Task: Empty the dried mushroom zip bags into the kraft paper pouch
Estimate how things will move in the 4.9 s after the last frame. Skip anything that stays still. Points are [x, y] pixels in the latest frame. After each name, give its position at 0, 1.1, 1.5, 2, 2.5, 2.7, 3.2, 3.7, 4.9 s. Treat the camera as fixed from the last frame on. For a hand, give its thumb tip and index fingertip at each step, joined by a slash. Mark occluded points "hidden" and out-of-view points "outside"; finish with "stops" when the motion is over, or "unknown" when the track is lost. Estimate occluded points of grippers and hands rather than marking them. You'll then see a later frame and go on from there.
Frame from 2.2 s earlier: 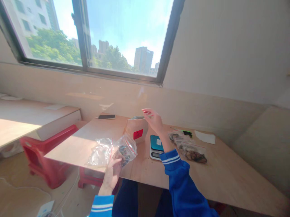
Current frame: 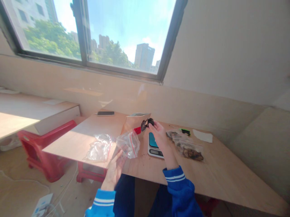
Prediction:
clear zip bag with red seal: [128, 145] [125, 145] [126, 145] [125, 145] [113, 142] [112, 142] [112, 141] [112, 142] [134, 146]
handful of dark dried mushrooms: [147, 124] [139, 112] [138, 114] [136, 115] [138, 113] [137, 115] hidden hidden hidden
small dark mushroom piece: hidden hidden hidden hidden [124, 145] [124, 145] [124, 146] [135, 119] hidden
left hand: [123, 151]/[123, 146] [118, 151]/[119, 146] [120, 150]/[120, 145] [118, 150]/[119, 145] [108, 150]/[108, 142] [107, 151]/[107, 142] [108, 151]/[107, 141] [106, 152]/[106, 142] [127, 153]/[124, 142]
right hand: [148, 124]/[148, 121] [140, 111]/[138, 110] [140, 114]/[137, 113] [138, 115]/[138, 114] [142, 110]/[139, 112] [141, 113]/[137, 114] [124, 146]/[122, 147] [135, 123]/[133, 120] [129, 154]/[126, 150]

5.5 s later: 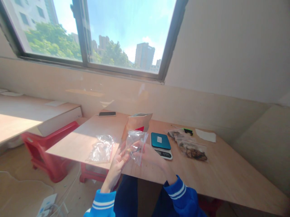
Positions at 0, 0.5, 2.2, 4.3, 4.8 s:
clear zip bag with red seal: [136, 146] [136, 147] [129, 142] [108, 142] [106, 144]
clear zip bag with red seal: [194, 151] [194, 151] [194, 151] [194, 151] [166, 154]
left hand: [128, 153]/[126, 141] [126, 153]/[123, 140] [120, 149]/[117, 138] [105, 145]/[105, 141] [154, 161]/[157, 163]

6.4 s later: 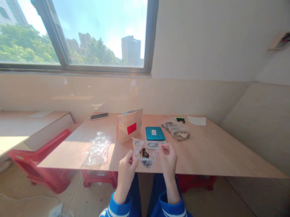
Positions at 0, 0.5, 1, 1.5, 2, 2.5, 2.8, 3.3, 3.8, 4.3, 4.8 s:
clear zip bag with red seal: [146, 153] [145, 151] [138, 152] [140, 155] [140, 157] [134, 153] [133, 153] [127, 150] stops
handful of brown and pale dried mushrooms: hidden hidden hidden hidden hidden [142, 150] [143, 148] [147, 114] [129, 110] [128, 113] [129, 113]
left hand: [137, 155]/[135, 163] [138, 153]/[142, 149] [131, 150]/[134, 148] [133, 148]/[136, 148] [132, 149]/[134, 155] [127, 151]/[132, 151] [126, 150]/[131, 152] [119, 154]/[123, 151] unknown
right hand: [158, 144]/[160, 149] [159, 142]/[159, 145] [145, 151]/[141, 145] [139, 154]/[138, 146] [139, 156]/[138, 148] [142, 151]/[145, 145] [144, 149]/[148, 142] [149, 116]/[149, 111] [131, 112]/[128, 107] [132, 110]/[132, 106] [133, 110]/[131, 111]

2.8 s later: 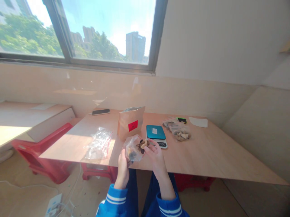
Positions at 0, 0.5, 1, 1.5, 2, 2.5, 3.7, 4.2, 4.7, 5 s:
clear zip bag with red seal: [133, 149] [127, 147] [126, 147] [125, 147] [125, 147] [126, 147] [137, 150] [135, 149] [133, 146] [129, 145]
handful of brown and pale dried mushrooms: [144, 145] [149, 112] [132, 107] [130, 110] [131, 110] [132, 111] hidden hidden hidden hidden
handful of dried mushroom slices: hidden hidden hidden hidden hidden hidden hidden [138, 148] [143, 143] [148, 119]
left hand: [126, 147]/[131, 148] [120, 149]/[123, 147] unknown
right hand: [145, 146]/[148, 140] [151, 114]/[151, 109] [133, 109]/[130, 104] [134, 107]/[134, 103] [135, 107]/[133, 108] [132, 109]/[131, 106] [135, 155]/[134, 148] [140, 147]/[139, 143] [145, 144]/[146, 139] [149, 120]/[151, 117]

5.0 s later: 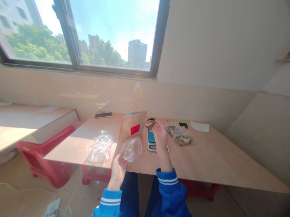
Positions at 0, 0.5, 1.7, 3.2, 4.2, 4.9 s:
clear zip bag with red seal: [131, 149] [128, 149] [138, 150] [128, 149] [126, 151] [127, 154]
handful of dried mushroom slices: [150, 123] [135, 113] hidden hidden hidden hidden
brown dried mushroom piece: hidden hidden hidden [146, 149] [132, 114] hidden
left hand: [123, 154]/[124, 150] [121, 150]/[123, 146] [131, 152]/[130, 147] [120, 150]/[119, 147] [118, 151]/[117, 148] [120, 151]/[121, 149]
right hand: [151, 124]/[153, 121] [138, 113]/[135, 110] [136, 151]/[135, 147] [148, 147]/[146, 147] [133, 113]/[133, 107] [135, 145]/[134, 149]

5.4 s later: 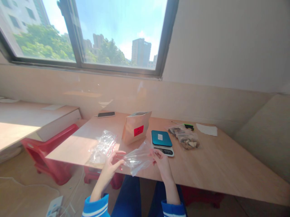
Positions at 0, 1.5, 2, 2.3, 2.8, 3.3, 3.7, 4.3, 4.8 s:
clear zip bag with red seal: [137, 159] [106, 145] [105, 143] [105, 142] [106, 145] stops
zip bag of pale dried mushrooms: [190, 142] [191, 142] [192, 148] [197, 157] [158, 143] [139, 159] [137, 162] [140, 164] [140, 162]
left hand: [125, 160]/[124, 154] [98, 144]/[99, 139] unknown
right hand: [151, 150]/[150, 150] [182, 143]/[185, 139] [186, 152]/[189, 150] [193, 160]/[196, 159] [162, 154]/[161, 146] [146, 162]/[140, 159] [139, 162]/[135, 158] [143, 158]/[140, 165] [143, 159]/[142, 165]

